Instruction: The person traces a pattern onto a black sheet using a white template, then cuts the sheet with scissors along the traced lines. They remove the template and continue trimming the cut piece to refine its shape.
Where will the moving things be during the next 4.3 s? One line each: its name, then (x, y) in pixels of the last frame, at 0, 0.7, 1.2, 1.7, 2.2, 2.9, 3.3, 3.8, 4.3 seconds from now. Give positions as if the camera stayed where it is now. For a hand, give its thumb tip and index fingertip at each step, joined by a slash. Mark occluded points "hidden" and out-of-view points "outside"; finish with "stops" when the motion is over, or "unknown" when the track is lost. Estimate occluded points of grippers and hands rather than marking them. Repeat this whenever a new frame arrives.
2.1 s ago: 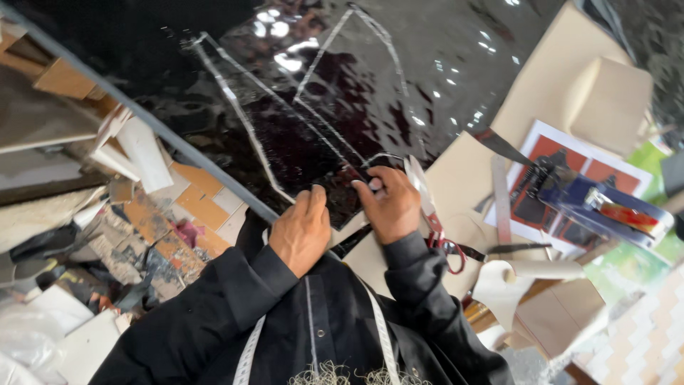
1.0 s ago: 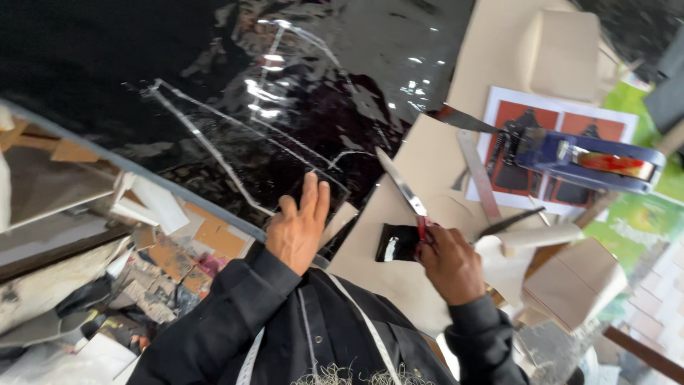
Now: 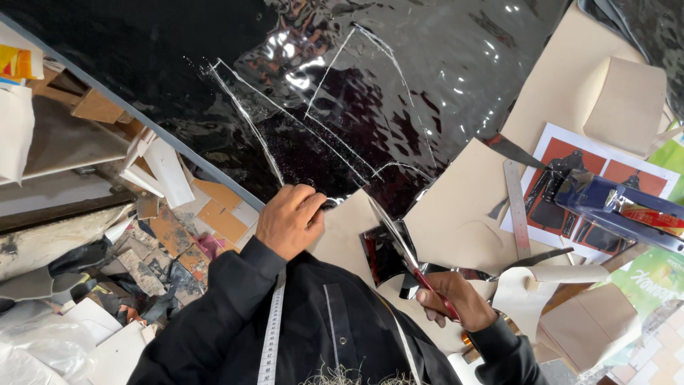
red-handled scissors: (411, 262) (411, 222) (409, 218) (393, 197) (375, 175) (351, 151) (332, 136) (304, 122) (284, 107)
right hand: (419, 289)/(423, 306) (414, 238)/(421, 255) (416, 248)/(429, 258) (398, 229)/(418, 235) (380, 205)/(399, 213) (353, 177)/(380, 187) (337, 169)/(364, 174) (305, 151)/(343, 161) (283, 132)/(321, 149)

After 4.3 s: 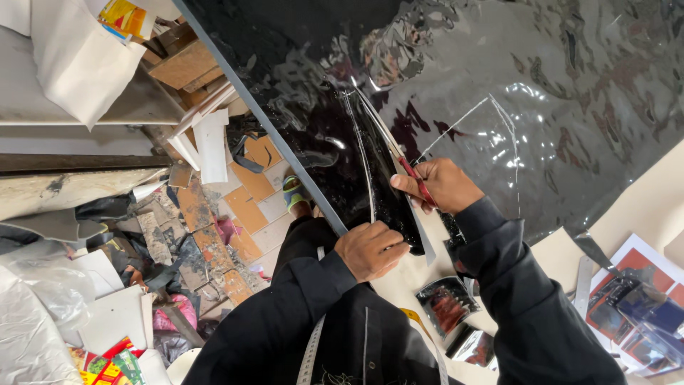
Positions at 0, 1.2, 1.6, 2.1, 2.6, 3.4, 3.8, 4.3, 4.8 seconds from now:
red-handled scissors: (398, 155) (281, 197) (264, 137) (254, 124) (363, 311) (440, 347) (468, 357) (465, 366) (465, 366)
long tapered black vinyl piece: hidden (363, 175) (363, 175) (363, 175) (363, 175) (372, 241) (390, 241) (382, 213) (400, 219)
large glossy black vinyl sheet: (438, 86) (390, 24) (379, 20) (369, 6) (393, 0) stops
left hand: (397, 256)/(405, 245) (212, 17)/(229, 6) (210, 1)/outside outside (285, 112)/(296, 100) (349, 207)/(354, 189) (367, 215)/(365, 198) (319, 162)/(334, 150) (374, 112)/(376, 118)
right hand: (391, 178)/(414, 201) (272, 220)/(249, 239) (242, 145)/(222, 158) (233, 132)/(210, 145) (325, 305)/(311, 308) (402, 346)/(397, 371) (414, 352)/(443, 355) (399, 253)/(414, 263) (407, 256)/(432, 263)

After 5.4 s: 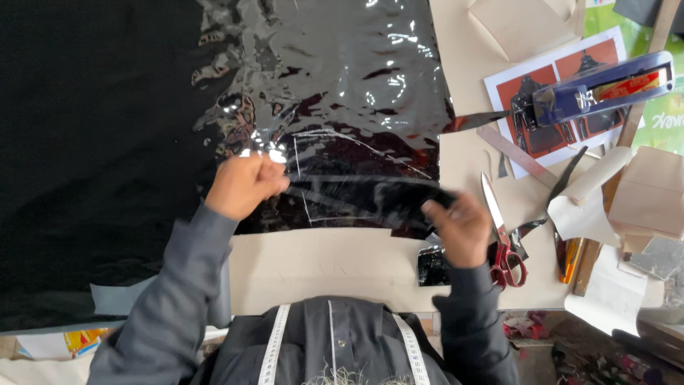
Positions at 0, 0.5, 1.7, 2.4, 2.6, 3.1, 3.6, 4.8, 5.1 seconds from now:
long tapered black vinyl piece: (379, 201) (410, 149) (408, 154) (409, 158) (406, 159) (416, 150) stops
small square black vinyl piece: (433, 267) (433, 267) (433, 267) (433, 267) (433, 267) (433, 267) (433, 267) (422, 278) (468, 188)
left hand: (283, 185)/(278, 175) (324, 119)/(314, 106) (314, 129)/(296, 109) (299, 138)/(298, 131) (317, 141)/(313, 127) (326, 144)/(324, 132) (326, 146)/(322, 133) (387, 254)/(383, 252) (382, 251)/(379, 252)
right hand: (426, 208)/(440, 195) (459, 164)/(475, 158) (453, 162)/(471, 156) (451, 162)/(473, 155) (455, 164)/(478, 158) (464, 155)/(482, 148) (464, 161)/(481, 154) (429, 266)/(414, 252) (485, 203)/(487, 194)

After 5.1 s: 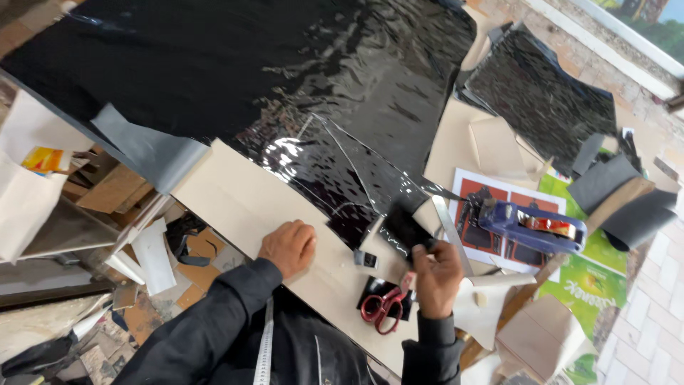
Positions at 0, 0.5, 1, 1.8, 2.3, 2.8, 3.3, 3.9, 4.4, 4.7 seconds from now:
red-handled scissors: (400, 291) (400, 291) (400, 291) (400, 291) (400, 291) (400, 291) (407, 283) (364, 328) (252, 229) (257, 224)
small square black vinyl piece: (407, 230) (429, 227) (428, 226) (432, 223) (432, 221) stops
left hand: (312, 240)/(309, 239) (312, 240)/(308, 238) (313, 238)/(309, 237) (314, 238)/(309, 238) (315, 239)/(312, 240) (315, 238)/(310, 236) (310, 240)/(308, 237) (244, 164)/(245, 164) (244, 170)/(248, 147) (245, 160)/(246, 152)
right hand: (414, 250)/(420, 246) (432, 245)/(444, 235) (434, 244)/(447, 233) (448, 216)/(455, 210) (444, 212)/(450, 210) (439, 269)/(447, 264) (372, 307)/(398, 295) (313, 340)/(315, 345) (240, 233)/(225, 256) (234, 220)/(228, 245)

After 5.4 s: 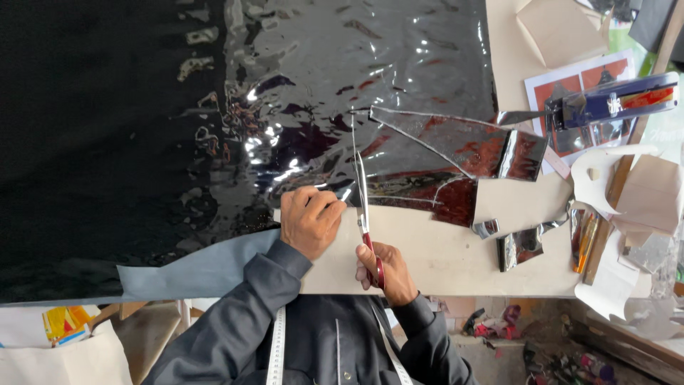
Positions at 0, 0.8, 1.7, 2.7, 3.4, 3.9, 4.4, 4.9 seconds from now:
red-handled scissors: (364, 227) (360, 204) (437, 269) (535, 226) (500, 204) (488, 200) (469, 181) (452, 168)
long tapered black vinyl piece: (460, 142) (460, 142) (460, 142) (472, 146) (503, 159) stops
small square black vinyl piece: (523, 156) (523, 156) (523, 156) (520, 178) (534, 185) (547, 191) stops
left hand: (338, 212)/(342, 206) (337, 212)/(341, 207) (351, 227)/(352, 217) (498, 196)/(497, 195) (458, 218)/(461, 215) (456, 215)/(462, 212) (456, 216)/(461, 210) (457, 215)/(461, 206)
right hand: (361, 248)/(362, 270) (349, 220)/(352, 245) (436, 297)/(431, 303) (550, 258)/(540, 264) (521, 219)/(535, 233) (504, 223)/(518, 226) (485, 203)/(504, 207) (465, 188)/(487, 192)

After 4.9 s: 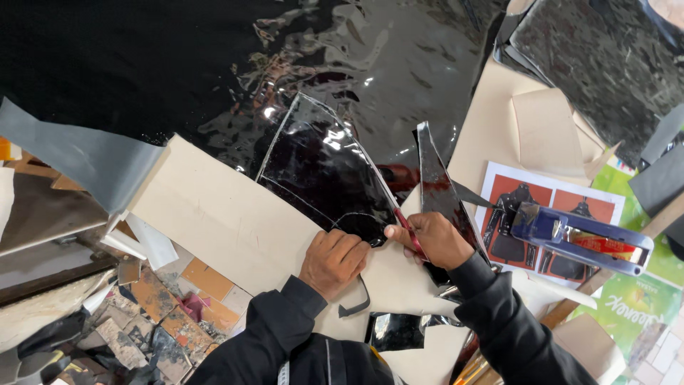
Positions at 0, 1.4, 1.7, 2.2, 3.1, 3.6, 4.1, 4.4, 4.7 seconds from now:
red-handled scissors: (394, 209) (373, 172) (369, 153) (373, 128) (390, 164) (350, 336) (295, 336) (274, 352) (255, 352)
wide black vinyl piece with chalk lines: (321, 173) (321, 173) (321, 173) (321, 173) (322, 173) (345, 181) (342, 177) (304, 189) (286, 191)
left hand: (363, 252)/(367, 242) (360, 249)/(363, 242) (359, 247)/(363, 241) (359, 244)/(361, 239) (362, 247)/(355, 248) (335, 143)/(330, 114) (304, 141)/(297, 132) (253, 224)/(248, 181) (225, 244)/(228, 238)
right hand: (386, 230)/(410, 249) (364, 194)/(393, 213) (366, 171)/(391, 193) (378, 147)/(408, 159) (382, 195)/(418, 199) (337, 371)/outside (269, 363)/outside (252, 375)/outside (245, 382)/outside

